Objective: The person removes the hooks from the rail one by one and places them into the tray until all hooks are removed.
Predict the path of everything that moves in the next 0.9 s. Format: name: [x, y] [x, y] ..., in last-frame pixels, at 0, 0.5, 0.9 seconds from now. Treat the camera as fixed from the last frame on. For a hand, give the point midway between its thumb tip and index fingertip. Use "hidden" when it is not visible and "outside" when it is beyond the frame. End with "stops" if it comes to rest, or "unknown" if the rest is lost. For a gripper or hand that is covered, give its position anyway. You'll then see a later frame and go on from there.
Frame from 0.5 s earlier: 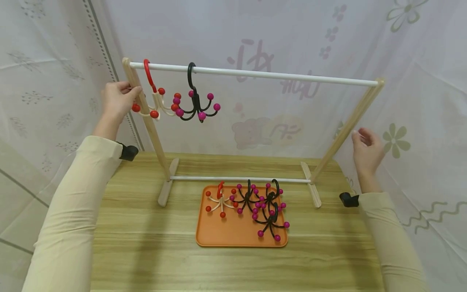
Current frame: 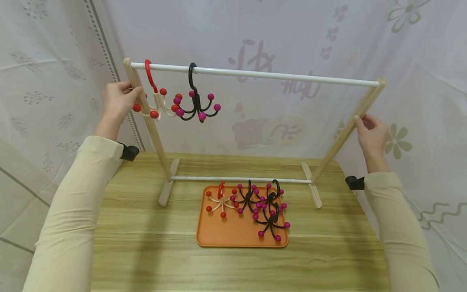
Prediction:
left hand: [133, 84] [133, 83] [121, 57]

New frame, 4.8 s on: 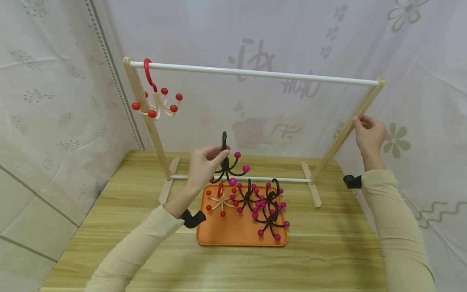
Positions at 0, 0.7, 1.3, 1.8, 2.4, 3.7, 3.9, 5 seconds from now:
black multi-prong hook with pink balls: [225, 164] [242, 198] [247, 214] [246, 216] [245, 220] stops
left hand: [223, 150] [241, 189] [245, 209] [244, 212] [243, 217] [247, 223] [247, 223] [182, 134]

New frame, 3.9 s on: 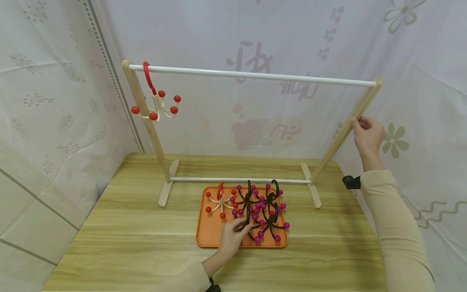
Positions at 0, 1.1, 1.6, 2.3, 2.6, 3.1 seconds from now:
left hand: [246, 224] [181, 136] [140, 89] [141, 73] [146, 74] [144, 70]

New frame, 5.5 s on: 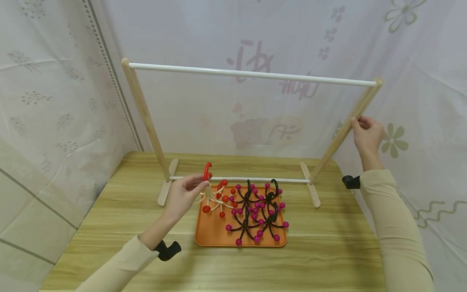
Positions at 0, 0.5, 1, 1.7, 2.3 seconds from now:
red and cream multi-prong hook: [208, 191] [214, 211] [217, 220] [217, 223] [218, 224]
left hand: [202, 181] [208, 202] [212, 214] [212, 217] [215, 223]

